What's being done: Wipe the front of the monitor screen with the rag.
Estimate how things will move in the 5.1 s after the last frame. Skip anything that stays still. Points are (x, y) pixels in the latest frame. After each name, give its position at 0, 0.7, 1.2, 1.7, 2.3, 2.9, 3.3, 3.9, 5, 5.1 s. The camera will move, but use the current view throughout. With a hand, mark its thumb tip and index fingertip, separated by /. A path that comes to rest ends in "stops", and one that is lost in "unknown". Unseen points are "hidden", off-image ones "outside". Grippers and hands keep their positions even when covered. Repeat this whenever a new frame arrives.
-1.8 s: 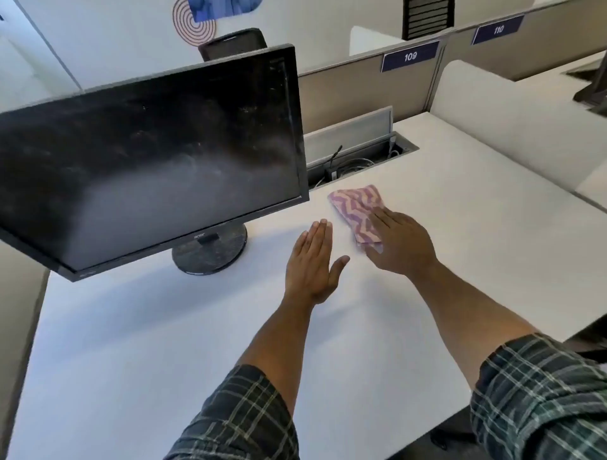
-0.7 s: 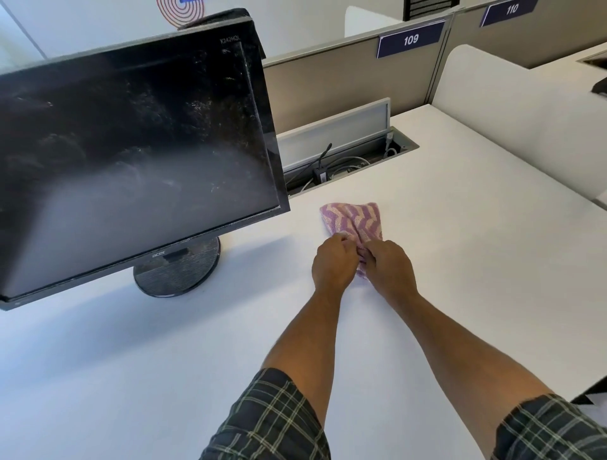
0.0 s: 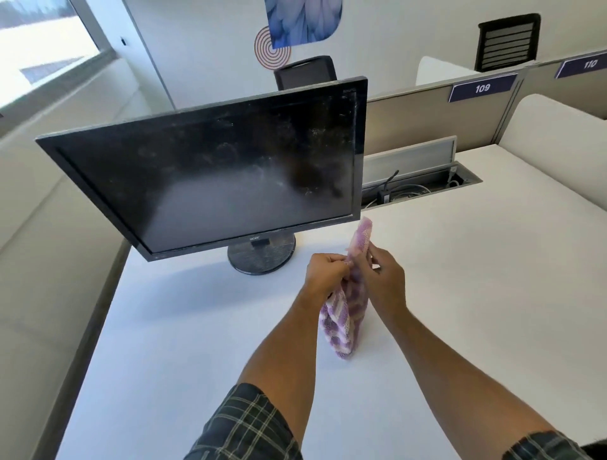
pink and white zigzag rag: (347, 302) (271, 286) (132, 211) (133, 209) (121, 207) (96, 210) (105, 207) (143, 200) (198, 183) (204, 182)
left hand: (344, 278)/(357, 274) (250, 238)/(257, 257) (61, 180)/(33, 153) (41, 175)/(42, 137) (25, 163)/(43, 138) (10, 151)/(37, 138) (16, 148)/(28, 133) (21, 151)/(42, 132) (110, 143)/(113, 133) (128, 141)/(129, 120)
right hand: (357, 249)/(357, 258) (259, 230)/(254, 221) (134, 169)/(109, 143) (109, 160)/(83, 132) (98, 154)/(67, 132) (66, 145)/(55, 138) (92, 140)/(82, 132) (128, 136)/(122, 129) (166, 123)/(161, 130) (165, 118)/(160, 122)

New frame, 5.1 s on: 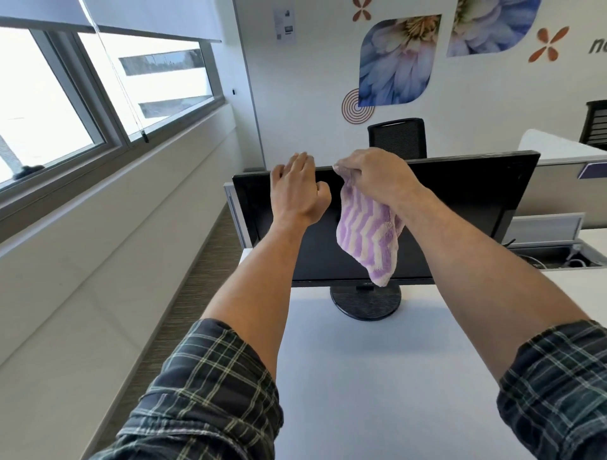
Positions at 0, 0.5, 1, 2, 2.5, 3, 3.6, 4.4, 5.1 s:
pink and white zigzag rag: (367, 228) (394, 227) (378, 229) (436, 228) (410, 235) (455, 226) (464, 229) (493, 223) (492, 230)
left hand: (318, 186)/(313, 167) (325, 191)/(321, 166) (327, 194)/(319, 166) (334, 198)/(324, 174) (386, 189)/(383, 170) (383, 192)/(381, 168) (445, 194)/(444, 161) (436, 193)/(441, 158) (434, 193)/(442, 159)
right hand: (350, 170)/(340, 172) (387, 172)/(376, 175) (373, 174)/(362, 173) (423, 182)/(411, 179) (405, 177)/(390, 172) (478, 165)/(466, 165) (476, 168)/(462, 171) (497, 160)/(485, 151) (528, 178)/(530, 165)

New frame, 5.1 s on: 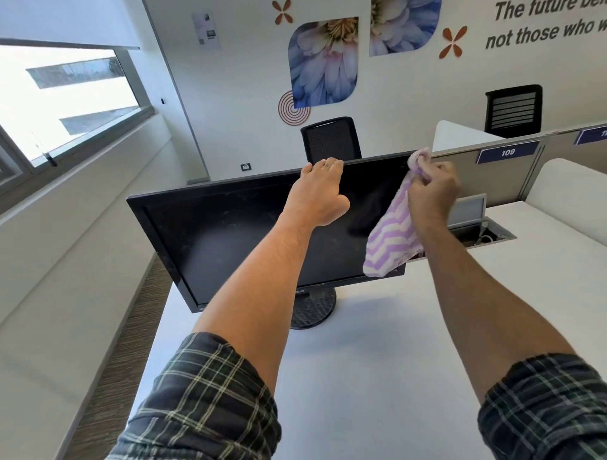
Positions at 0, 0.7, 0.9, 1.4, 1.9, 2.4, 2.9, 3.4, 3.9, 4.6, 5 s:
pink and white zigzag rag: (396, 226) (366, 231) (359, 220) (341, 229) (274, 252) (248, 253) (222, 256) (170, 269) (183, 267) (195, 269) (214, 265)
left hand: (331, 199)/(337, 164) (331, 195)/(336, 163) (330, 195)/(336, 161) (259, 211)/(248, 177) (247, 211)/(241, 179) (199, 219)/(196, 196) (133, 227)/(124, 192) (117, 223)/(132, 196) (118, 212)/(131, 200) (114, 222)/(130, 199) (115, 224)/(129, 199)
right hand: (417, 174)/(417, 161) (361, 168)/(357, 168) (385, 166)/(383, 158) (357, 173)/(357, 166) (269, 187)/(266, 185) (238, 192)/(236, 186) (223, 196)/(224, 181) (149, 209)/(141, 202) (154, 220)/(146, 213) (168, 231)/(142, 217) (185, 233)/(160, 217)

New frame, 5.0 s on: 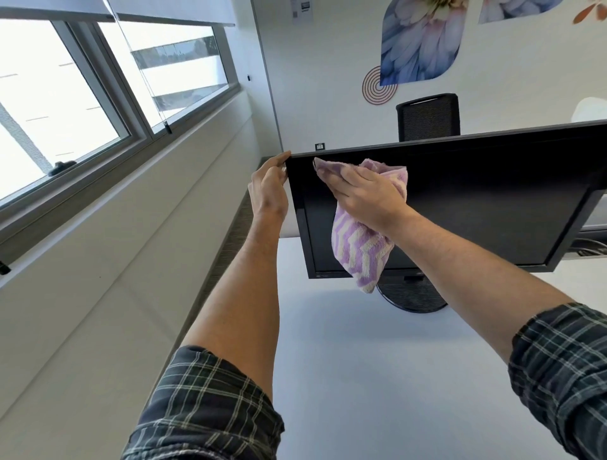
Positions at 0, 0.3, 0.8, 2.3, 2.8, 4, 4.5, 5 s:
pink and white zigzag rag: (362, 231) (359, 233) (352, 233) (356, 224) (363, 230) (402, 220) (438, 220) (467, 221)
left hand: (279, 180)/(293, 157) (282, 179)/(295, 156) (286, 179)/(294, 157) (287, 179)/(298, 160) (296, 176)/(297, 155) (297, 176)/(295, 152) (315, 180)/(302, 149) (438, 171)/(438, 131)
right hand: (336, 196)/(316, 177) (347, 197)/(325, 168) (339, 198)/(317, 174) (337, 188)/(310, 175) (348, 198)/(324, 186) (383, 192)/(360, 179) (448, 184)/(424, 174) (479, 183)/(460, 163)

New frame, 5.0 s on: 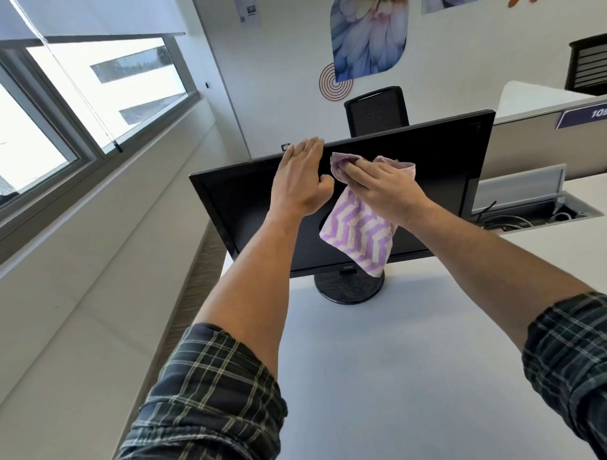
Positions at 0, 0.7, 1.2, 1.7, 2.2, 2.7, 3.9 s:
pink and white zigzag rag: (362, 218) (406, 193) (421, 200) (402, 233) (394, 224) (375, 230) (322, 246)
left hand: (320, 177)/(318, 139) (322, 177)/(324, 145) (320, 176)/(324, 145) (321, 173)/(323, 144) (319, 174)/(322, 144) (320, 177)/(323, 144) (232, 197)/(236, 166)
right hand: (368, 181)/(347, 165) (444, 155)/(438, 140) (452, 158)/(448, 137) (434, 193)/(430, 180) (400, 178)/(392, 159) (377, 184)/(375, 169) (312, 196)/(303, 189)

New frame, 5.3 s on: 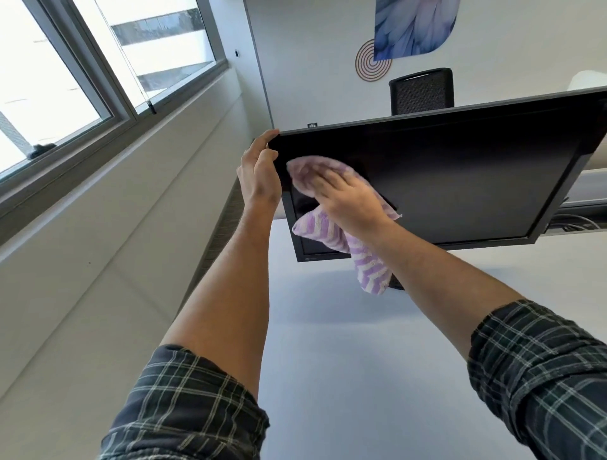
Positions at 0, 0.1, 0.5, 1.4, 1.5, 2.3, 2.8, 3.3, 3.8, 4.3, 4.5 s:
pink and white zigzag rag: (340, 226) (345, 223) (342, 237) (364, 232) (394, 228) (444, 220) (332, 213) (311, 236) (317, 272) (293, 253) (305, 276)
left hand: (273, 160)/(283, 133) (274, 159)/(284, 133) (277, 159)/(283, 137) (285, 159)/(284, 134) (284, 159)/(283, 134) (283, 152)/(285, 129) (266, 159)/(276, 142) (257, 166)/(270, 145) (263, 175)/(269, 146) stops
right hand: (328, 190)/(313, 172) (339, 181)/(323, 161) (324, 224)/(302, 205) (366, 201)/(342, 185) (394, 192)/(374, 178) (445, 184)/(426, 163) (321, 176)/(306, 166) (306, 206)/(285, 188) (294, 276)/(285, 267) (296, 218)/(286, 211) (303, 241)/(293, 242)

